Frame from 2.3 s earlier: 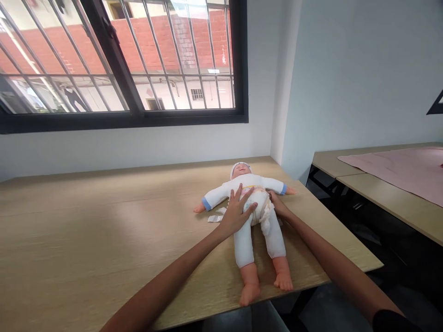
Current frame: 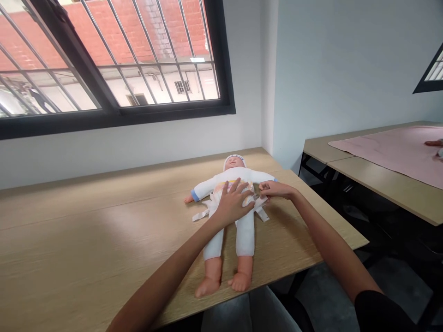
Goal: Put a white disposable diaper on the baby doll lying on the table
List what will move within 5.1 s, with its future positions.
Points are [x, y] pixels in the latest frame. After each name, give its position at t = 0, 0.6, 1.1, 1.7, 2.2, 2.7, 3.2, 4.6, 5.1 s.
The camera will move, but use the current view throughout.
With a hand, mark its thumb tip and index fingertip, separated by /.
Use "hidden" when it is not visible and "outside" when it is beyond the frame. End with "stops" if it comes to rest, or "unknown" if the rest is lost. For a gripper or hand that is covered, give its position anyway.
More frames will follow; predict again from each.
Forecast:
left hand: [254, 203]/[255, 196] [252, 194]/[251, 196] [257, 192]/[259, 191] [269, 204]/[264, 200] [271, 206]/[266, 196] [270, 205]/[261, 201] [269, 204]/[266, 194] [269, 207]/[264, 206] [269, 207]/[264, 208]
right hand: [260, 198]/[263, 194] [263, 203]/[265, 198] [259, 190]/[262, 190] [258, 183]/[263, 185] [259, 183]/[264, 183] [263, 180]/[266, 180] [261, 180]/[265, 181] [252, 177]/[248, 177] [252, 178]/[248, 178]

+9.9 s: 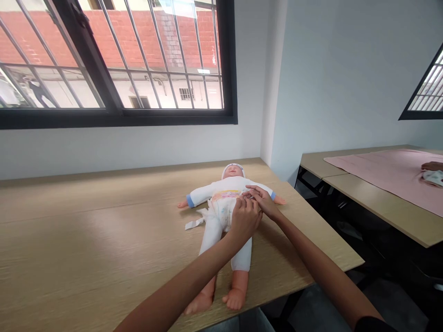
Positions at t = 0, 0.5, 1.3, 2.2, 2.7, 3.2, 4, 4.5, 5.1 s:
left hand: [259, 209]/[253, 203] [260, 209]/[253, 202] [259, 209]/[253, 204] [260, 209]/[253, 207] [259, 210]/[253, 209] [259, 210]/[254, 210] [201, 217]/[203, 213] unknown
right hand: [250, 190]/[245, 187] [252, 188]/[247, 186] [251, 188]/[245, 183] [256, 184]/[248, 181] [256, 184]/[248, 186] [257, 184]/[249, 187] [243, 200]/[247, 192] [250, 193]/[250, 191] [247, 195]/[248, 192]

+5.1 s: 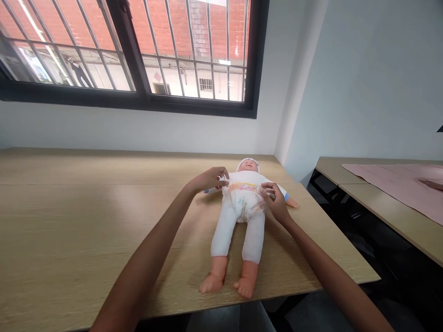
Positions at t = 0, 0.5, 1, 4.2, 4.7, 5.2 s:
left hand: [226, 185]/[225, 182] [241, 187]/[238, 182] [238, 188]/[240, 189] unknown
right hand: [263, 190]/[263, 187] [257, 195]/[258, 188] [268, 186]/[265, 187] [293, 195]/[294, 194] [289, 197]/[292, 194] [289, 193]/[290, 195]

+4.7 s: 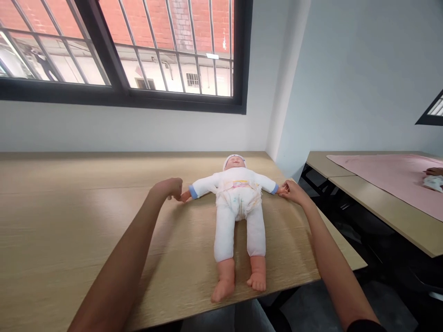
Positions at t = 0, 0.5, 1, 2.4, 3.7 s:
right hand: [281, 193]/[284, 189] [280, 189]/[282, 190] [279, 191]/[281, 192] [281, 191]/[277, 193] [282, 182]/[280, 185]

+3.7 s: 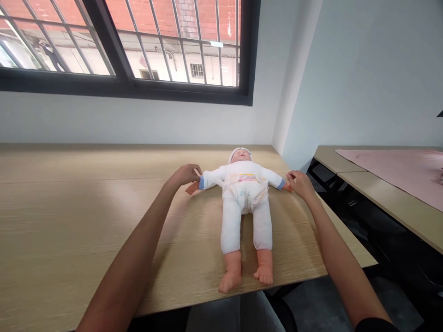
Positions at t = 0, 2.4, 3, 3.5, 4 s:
left hand: [198, 180]/[200, 179] [213, 189]/[210, 180] [199, 191]/[202, 182] stops
right hand: [289, 175]/[286, 179] [275, 189]/[278, 180] stops

